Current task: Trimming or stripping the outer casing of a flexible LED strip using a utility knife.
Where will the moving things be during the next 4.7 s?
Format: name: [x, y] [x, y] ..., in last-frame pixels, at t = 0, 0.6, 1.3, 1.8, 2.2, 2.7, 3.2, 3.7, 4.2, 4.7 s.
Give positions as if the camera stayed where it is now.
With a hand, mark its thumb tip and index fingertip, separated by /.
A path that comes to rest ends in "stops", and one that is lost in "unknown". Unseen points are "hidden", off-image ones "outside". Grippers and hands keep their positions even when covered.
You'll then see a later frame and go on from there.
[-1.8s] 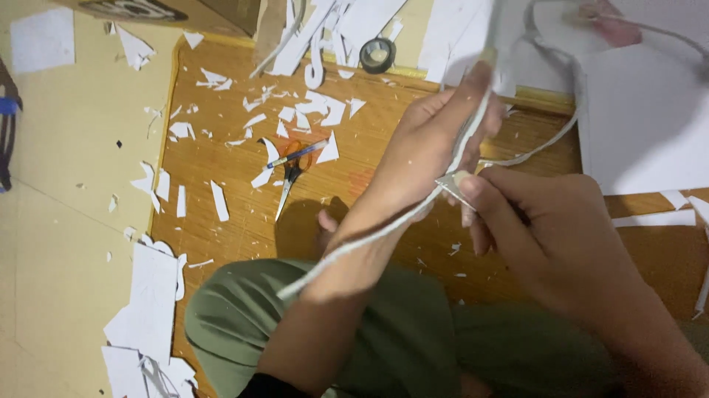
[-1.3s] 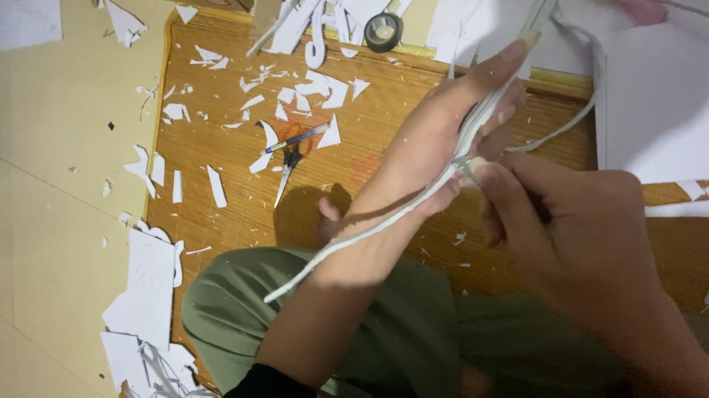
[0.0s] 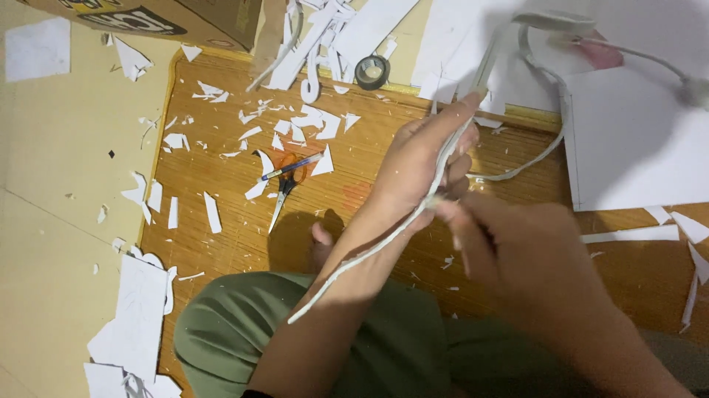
white flexible LED strip: [459, 133] [451, 141] [458, 148] [438, 154] [483, 120] [593, 91] [626, 86] [511, 171] [483, 236] [452, 229]
orange and black utility knife: [471, 223] [451, 237] [442, 260] [437, 264] [507, 238] [544, 235] [537, 214] [547, 274] [592, 153] [464, 183]
left hand: [466, 107]/[458, 151] [463, 100]/[460, 146] [469, 106]/[467, 157] [428, 95]/[449, 138] [441, 84]/[470, 140] [500, 117]/[557, 104] [512, 139]/[542, 127] [354, 85]/[399, 89] [388, 75]/[439, 124] [350, 86]/[391, 133]
right hand: [450, 221]/[458, 231] [433, 236]/[458, 256] [415, 266]/[432, 276] [393, 288]/[407, 286] [450, 212]/[447, 206] [547, 135]/[513, 137] [559, 112]/[500, 129] [497, 208]/[445, 233] [615, 87]/[605, 74] [459, 161]/[449, 138]

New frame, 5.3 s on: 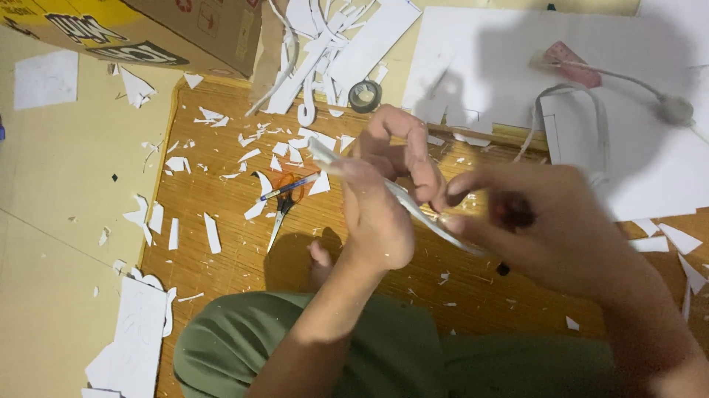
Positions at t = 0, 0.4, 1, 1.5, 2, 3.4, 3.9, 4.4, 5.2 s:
white flexible LED strip: [456, 240] [428, 244] [422, 227] [413, 282] [423, 280] [396, 277] [433, 273] [451, 264] [431, 199]
orange and black utility knife: [512, 210] [477, 236] [474, 241] [555, 203] [554, 171] [451, 206] [440, 206] [489, 167] [471, 188]
left hand: [340, 173]/[425, 148] [342, 166]/[426, 164] [360, 113]/[415, 141] [385, 106]/[403, 156] [394, 117]/[417, 170] [379, 114]/[396, 166] [370, 111]/[390, 159] [462, 142]/[470, 128] [367, 110]/[384, 103]
right hand: [459, 225]/[453, 205] [429, 268]/[438, 281] [410, 240]/[431, 260] [591, 144]/[623, 128] [533, 172]/[522, 149] [473, 209]/[458, 222] [421, 245]/[428, 226] [452, 205]/[460, 190] [453, 231]/[461, 225]

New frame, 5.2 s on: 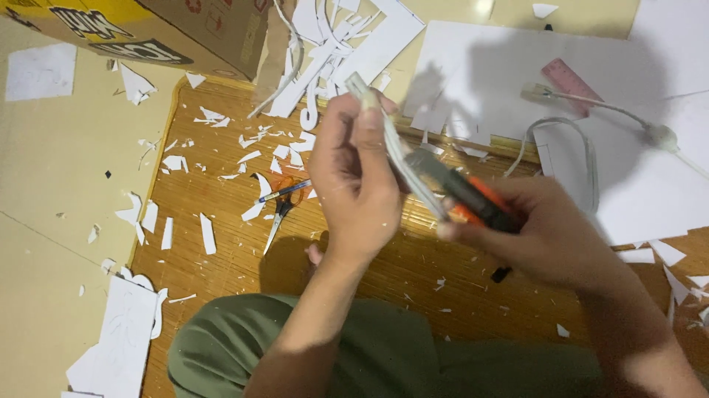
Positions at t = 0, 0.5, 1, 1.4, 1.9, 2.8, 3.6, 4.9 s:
white flexible LED strip: [434, 206] [421, 202] [391, 144] [352, 165] [409, 194] [407, 206] [378, 218] [378, 235]
orange and black utility knife: [471, 197] [490, 190] [505, 180] [424, 230] [524, 164] [505, 194] [451, 220] [454, 231]
left hand: [379, 116]/[395, 110] [306, 113]/[317, 94] [244, 99]/[260, 75] [311, 88]/[327, 86] [417, 122]/[437, 129] [413, 142]/[421, 155] [366, 121]/[385, 134] [394, 129]/[389, 158]
right hand: [452, 238]/[460, 233] [479, 211]/[466, 210] [469, 197]/[471, 201] [408, 269]/[419, 275] [519, 174]/[498, 176] [504, 200]/[474, 184] [453, 227]/[422, 219] [458, 248]/[441, 254]

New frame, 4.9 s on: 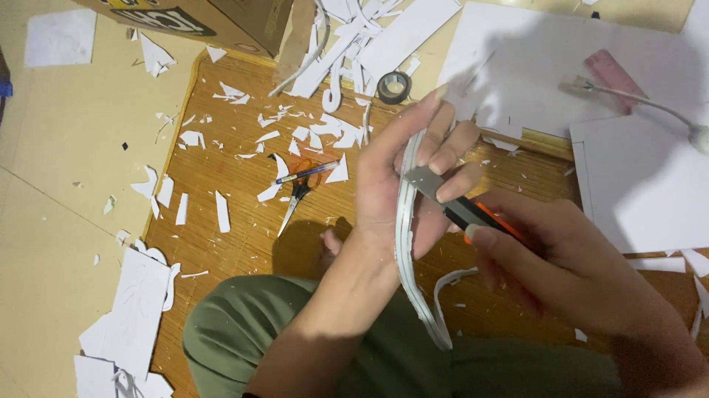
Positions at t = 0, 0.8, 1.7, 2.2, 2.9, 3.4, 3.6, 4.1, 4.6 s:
white flexible LED strip: [403, 221] [406, 221] [410, 200] [458, 187] [424, 194] [425, 201] [429, 201] stops
orange and black utility knife: [479, 221] [484, 216] [469, 219] [502, 200] [496, 197] [489, 200] [489, 201] [481, 207] [485, 207]
left hand: [428, 108]/[420, 140] [437, 111]/[433, 148] [363, 91]/[380, 133] [469, 119]/[477, 145] [450, 106]/[455, 167] [447, 108]/[461, 144] [453, 113]/[456, 149] [459, 112]/[477, 127] [463, 112]/[433, 169]
right hand: [482, 239]/[463, 244] [488, 231]/[455, 197] [428, 254]/[438, 234] [455, 228]/[486, 250] [504, 211]/[512, 246] [492, 207]/[498, 234] [493, 212]/[506, 244] [488, 218]/[484, 229] [490, 219]/[488, 224]

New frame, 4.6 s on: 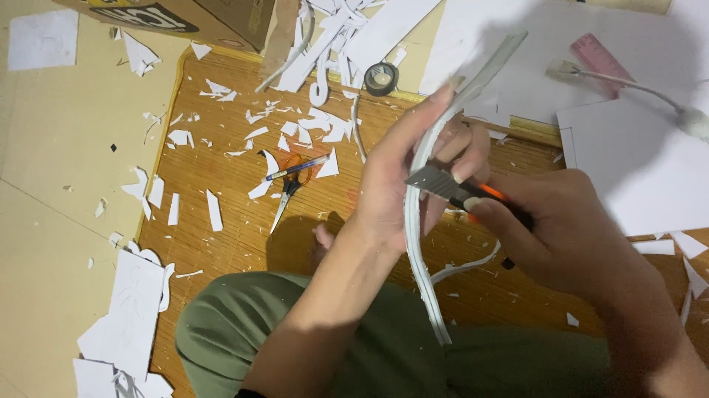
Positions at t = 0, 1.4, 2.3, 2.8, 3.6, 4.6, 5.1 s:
orange and black utility knife: [474, 197] [473, 207] [505, 168] [502, 160] [493, 163] [481, 163] [472, 175]
left hand: [442, 99]/[415, 159] [452, 112]/[434, 153] [448, 99]/[491, 114] [446, 115]/[452, 143] [448, 113]/[498, 104] [443, 106]/[481, 122] [445, 104]/[484, 107]
right hand: [479, 209]/[478, 214] [481, 226]/[488, 236] [512, 182]/[509, 224] [502, 183]/[506, 222] [495, 182]/[502, 214] [482, 176]/[486, 204] [478, 194]/[475, 200]

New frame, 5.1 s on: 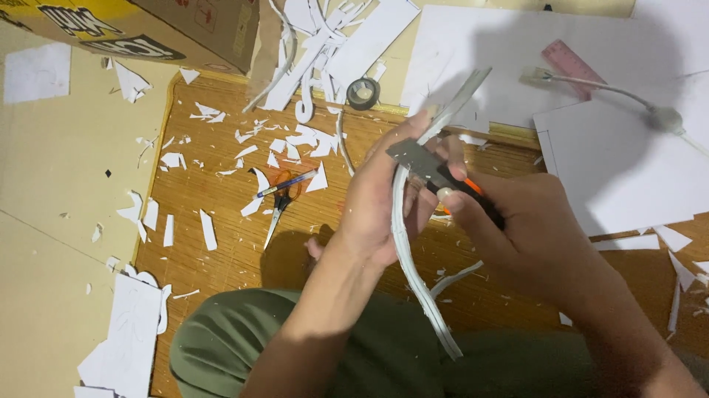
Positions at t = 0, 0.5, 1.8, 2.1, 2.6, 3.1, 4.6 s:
orange and black utility knife: [452, 185] [454, 184] [489, 142] [477, 162] [486, 147] [470, 151] [433, 186]
left hand: [417, 120]/[455, 120] [424, 126]/[453, 128] [427, 127]/[427, 169] [420, 132]/[421, 164] [423, 124]/[450, 140] [423, 123]/[437, 143] [411, 123]/[415, 154]
right hand: [458, 203]/[457, 208] [454, 200]/[462, 229] [487, 161]/[481, 192] [474, 177]/[472, 143] [488, 164]/[475, 137] [476, 171]/[478, 222] [441, 204]/[457, 227]

